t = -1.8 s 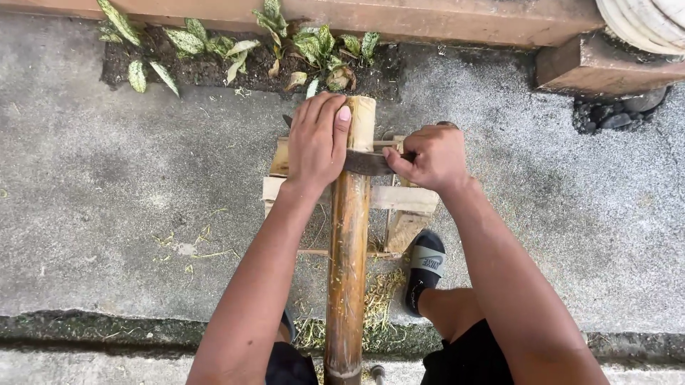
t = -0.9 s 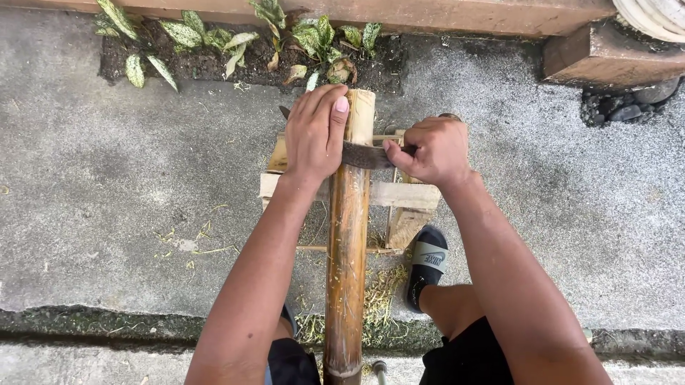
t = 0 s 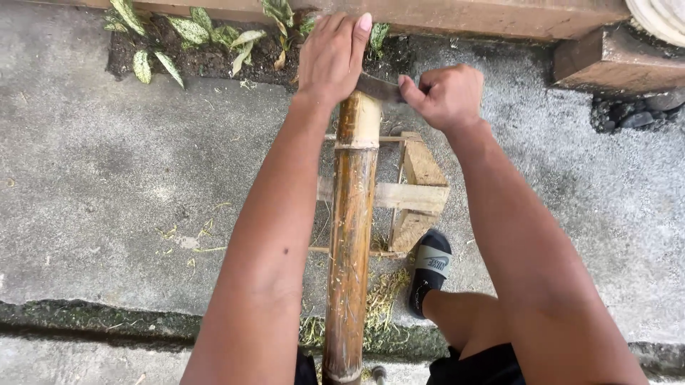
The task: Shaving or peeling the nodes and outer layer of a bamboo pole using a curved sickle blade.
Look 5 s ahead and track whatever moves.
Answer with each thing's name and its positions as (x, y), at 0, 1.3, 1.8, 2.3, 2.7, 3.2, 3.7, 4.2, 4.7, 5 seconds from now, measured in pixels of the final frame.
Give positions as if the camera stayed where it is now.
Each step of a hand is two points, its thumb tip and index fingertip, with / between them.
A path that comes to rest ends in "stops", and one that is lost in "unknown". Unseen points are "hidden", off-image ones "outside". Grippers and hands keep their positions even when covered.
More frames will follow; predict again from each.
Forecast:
curved sickle: (380, 89) (368, 147) (369, 129) (370, 114) (368, 76) (364, 139) (370, 122) (368, 95) (368, 59) (366, 112)
left hand: (363, 18)/(358, 25) (336, 88)/(344, 83) (337, 70)/(347, 70) (336, 53)/(345, 57) (337, 16)/(339, 22) (326, 79)/(329, 79) (338, 63)/(336, 58) (336, 37)/(337, 31) (344, 17)/(336, 27) (332, 57)/(331, 54)
right hand: (402, 80)/(429, 107) (393, 127)/(427, 146) (393, 111)/(427, 131) (395, 97)/(427, 111) (397, 62)/(423, 80) (389, 117)/(421, 134) (397, 103)/(426, 125) (397, 80)/(426, 96) (400, 57)/(420, 79) (393, 90)/(425, 108)

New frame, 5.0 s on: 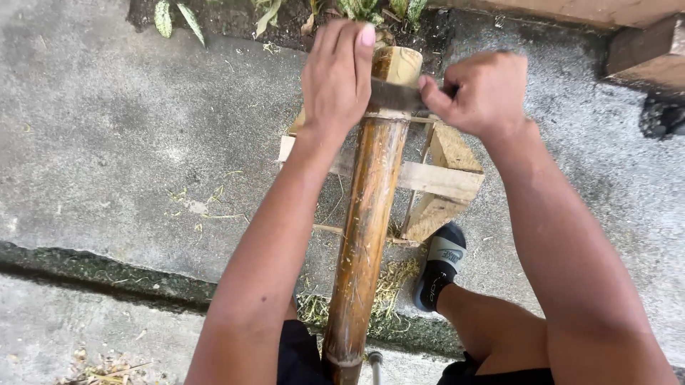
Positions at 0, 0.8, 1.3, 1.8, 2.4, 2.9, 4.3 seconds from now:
curved sickle: (396, 97) (519, 104) (544, 126) (570, 128) (588, 181) (569, 195) (587, 194)
brown bamboo pole: (366, 222) (367, 237) (366, 236) (377, 245) (370, 243) (368, 245) (354, 252)
left hand: (366, 33)/(364, 28) (393, 146)/(336, 105) (414, 153)/(372, 118) (426, 156)/(376, 110) (419, 154)/(386, 126) (418, 150)/(386, 135) (175, 332)/(158, 344)
right hand: (430, 76)/(462, 98) (536, 120)/(492, 167) (567, 175)/(499, 202) (582, 176)/(515, 197) (602, 224)/(531, 246) (597, 224)/(531, 248) (614, 249)/(523, 262)

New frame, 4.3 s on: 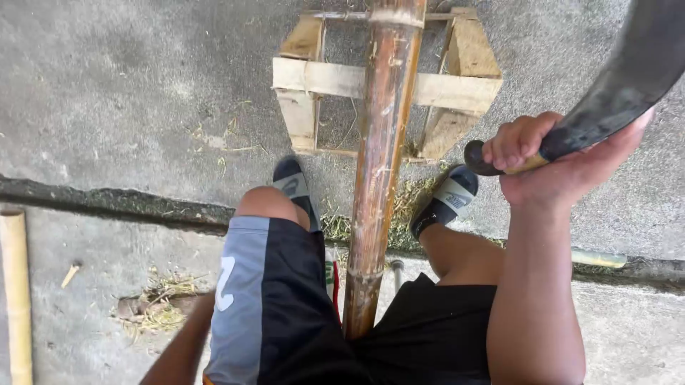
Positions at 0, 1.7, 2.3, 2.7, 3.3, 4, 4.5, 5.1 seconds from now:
curved sickle: (626, 80) outside outside (504, 0) (530, 13) (493, 15) (507, 29) (450, 83)
brown bamboo pole: (379, 171) (388, 106) (386, 108) (376, 134) (369, 145) (359, 145) (347, 142) (360, 153)
right hand: (646, 147)/(534, 168) (397, 78)/(423, 81) (400, 81)/(427, 88) (420, 77)/(446, 90) (452, 80)/(462, 99) (462, 74)/(453, 92) (475, 94)/(469, 109) (433, 103)/(445, 121)

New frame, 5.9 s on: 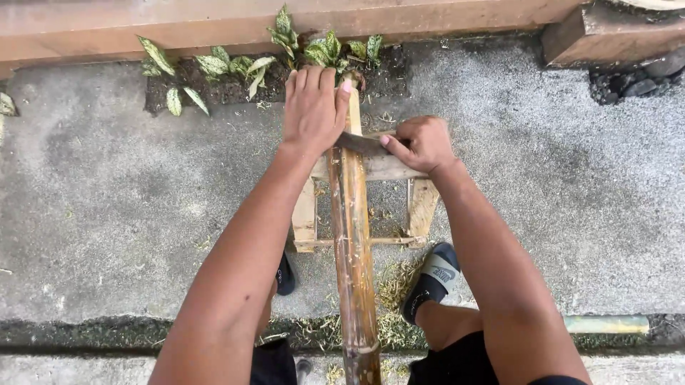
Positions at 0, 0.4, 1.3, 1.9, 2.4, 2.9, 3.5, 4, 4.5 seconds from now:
curved sickle: (361, 144) (362, 142) (361, 134) (356, 93) (370, 111) (358, 136) (357, 138) (357, 128) (357, 78)
left hand: (346, 85)/(332, 72) (344, 87)/(338, 77) (344, 72)/(340, 79) (342, 23)/(333, 33) (363, 50)/(356, 42) (340, 75)/(334, 79) (339, 78)/(332, 86) (341, 68)/(333, 81) (343, 32)/(332, 49)
right hand: (383, 136)/(402, 145) (383, 135)/(400, 143) (391, 125)/(403, 134) (386, 88)/(394, 101) (397, 98)/(404, 115) (382, 125)/(395, 131) (385, 121)/(396, 133) (386, 115)/(397, 123) (387, 73)/(394, 88)

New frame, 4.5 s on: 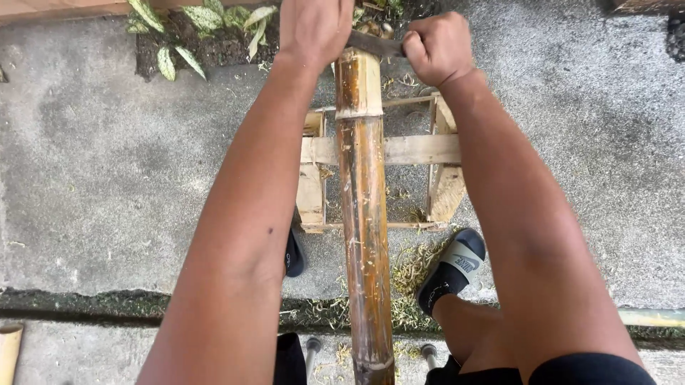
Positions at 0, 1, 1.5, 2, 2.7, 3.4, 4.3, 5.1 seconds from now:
curved sickle: (375, 45) (380, 123) (387, 91) (386, 36) (386, 115) (387, 36) (390, 83) (396, 50)
left hand: outside/(342, 6) (362, 59)/(349, 48) (370, 17)/(359, 31) outside/(344, 6) (367, 52)/(354, 40) outside/(344, 4) (367, 17)/(356, 26) unknown
right hand: (412, 37)/(421, 54) (413, 103)/(427, 114) (421, 74)/(433, 83) (427, 37)/(433, 52) (421, 102)/(435, 108) (434, 31)/(438, 44) (432, 73)/(442, 82) (443, 51)/(440, 64)

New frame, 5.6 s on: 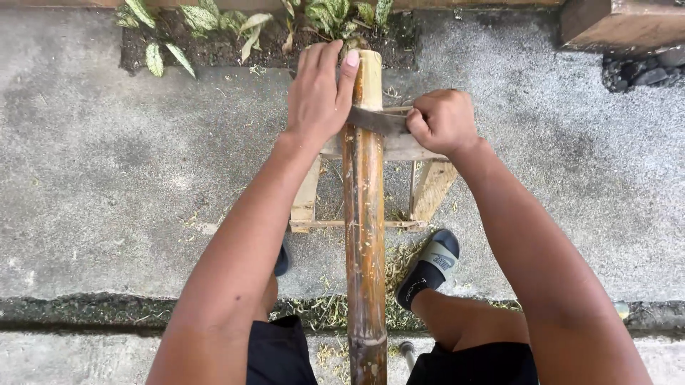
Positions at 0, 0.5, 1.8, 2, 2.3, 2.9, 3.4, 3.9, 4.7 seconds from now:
curved sickle: (377, 121) (378, 116) (383, 49) (416, 14) (470, 69) (472, 109) (486, 105) (495, 131) (526, 160)
brown bamboo pole: (365, 222) (365, 222) (365, 222) (365, 222) (359, 234) (359, 244) (361, 221) (365, 205) (365, 253)
left hand: (351, 60)/(336, 44) (345, 57)/(342, 41) (347, 6)/(345, 21) unknown
right hand: (414, 111)/(425, 120) (417, 97)/(434, 107) (425, 36)/(432, 49) (449, 28)/(449, 51) (491, 106)/(461, 132) (488, 140)/(464, 170) (509, 142)/(479, 167) (514, 166)/(488, 197) (536, 199)/(505, 229)

